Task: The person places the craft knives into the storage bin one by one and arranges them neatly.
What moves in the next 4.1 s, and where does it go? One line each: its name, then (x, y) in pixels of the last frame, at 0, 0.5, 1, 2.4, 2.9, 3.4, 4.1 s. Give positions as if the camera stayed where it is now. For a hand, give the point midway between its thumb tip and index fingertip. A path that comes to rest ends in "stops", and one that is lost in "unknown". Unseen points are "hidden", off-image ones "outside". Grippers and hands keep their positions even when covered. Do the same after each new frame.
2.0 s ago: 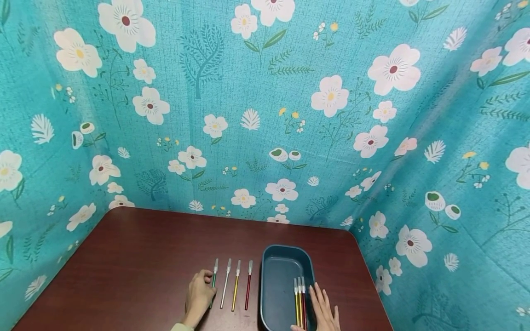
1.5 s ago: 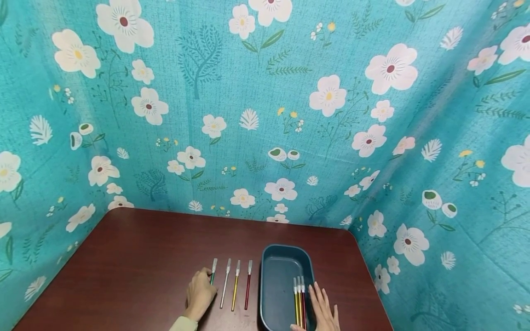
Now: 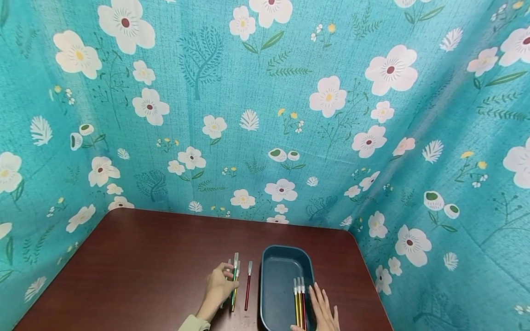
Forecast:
green craft knife: (234, 279) (249, 280) (264, 283) (289, 302) (291, 303) stops
left hand: (240, 278) (255, 278) (269, 281) (294, 298) (296, 299) stops

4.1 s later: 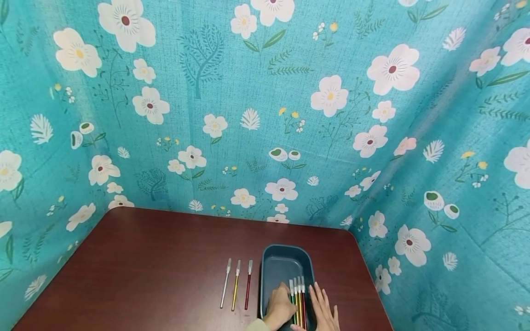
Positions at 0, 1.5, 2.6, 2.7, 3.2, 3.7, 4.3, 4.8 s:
silver craft knife: (225, 283) (225, 283) (225, 283) (225, 283) (225, 283) (223, 284) (234, 279) (247, 277)
left hand: (297, 302) (241, 283) (227, 285) (228, 284) (229, 284) (229, 282) (239, 279) (252, 276)

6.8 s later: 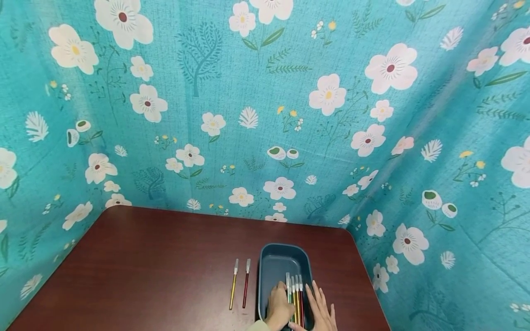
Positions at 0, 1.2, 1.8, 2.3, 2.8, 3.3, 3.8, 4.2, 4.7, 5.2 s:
left hand: (295, 299) (290, 295) (289, 287) (284, 281) (265, 278) (250, 277) (243, 282) (238, 282) stops

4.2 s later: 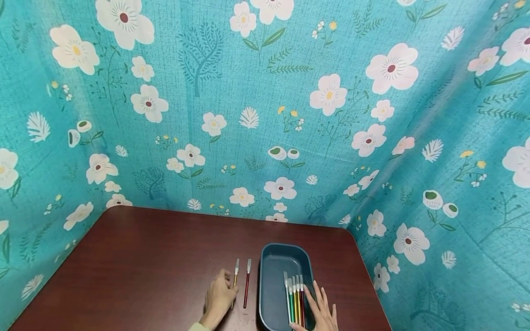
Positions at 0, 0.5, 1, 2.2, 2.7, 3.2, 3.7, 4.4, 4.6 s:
gold craft knife: (234, 284) (234, 284) (234, 284) (245, 280) (258, 279) (270, 278) (280, 284) (283, 293) (284, 294)
left hand: (239, 282) (238, 284) (238, 285) (251, 280) (263, 279) (275, 278) (285, 284) (287, 292) (288, 293)

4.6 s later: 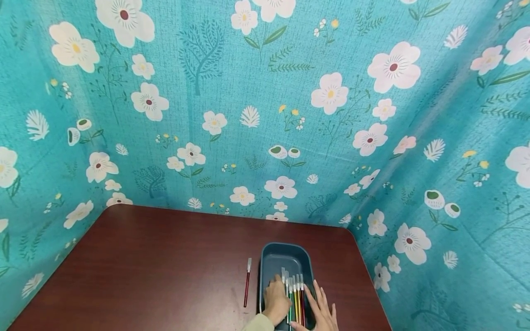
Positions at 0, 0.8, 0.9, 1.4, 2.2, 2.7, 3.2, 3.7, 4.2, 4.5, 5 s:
left hand: (289, 292) (286, 288) (285, 286) (281, 275) (260, 268) (254, 271) (252, 276) stops

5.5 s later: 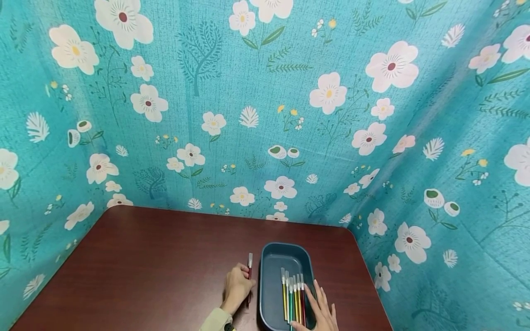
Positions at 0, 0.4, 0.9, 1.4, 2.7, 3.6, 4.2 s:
red craft knife: (249, 279) (252, 275) (260, 274) (272, 279) (280, 295) stops
left hand: (256, 278) (258, 275) (265, 274) (277, 279) (285, 292) (284, 289) unknown

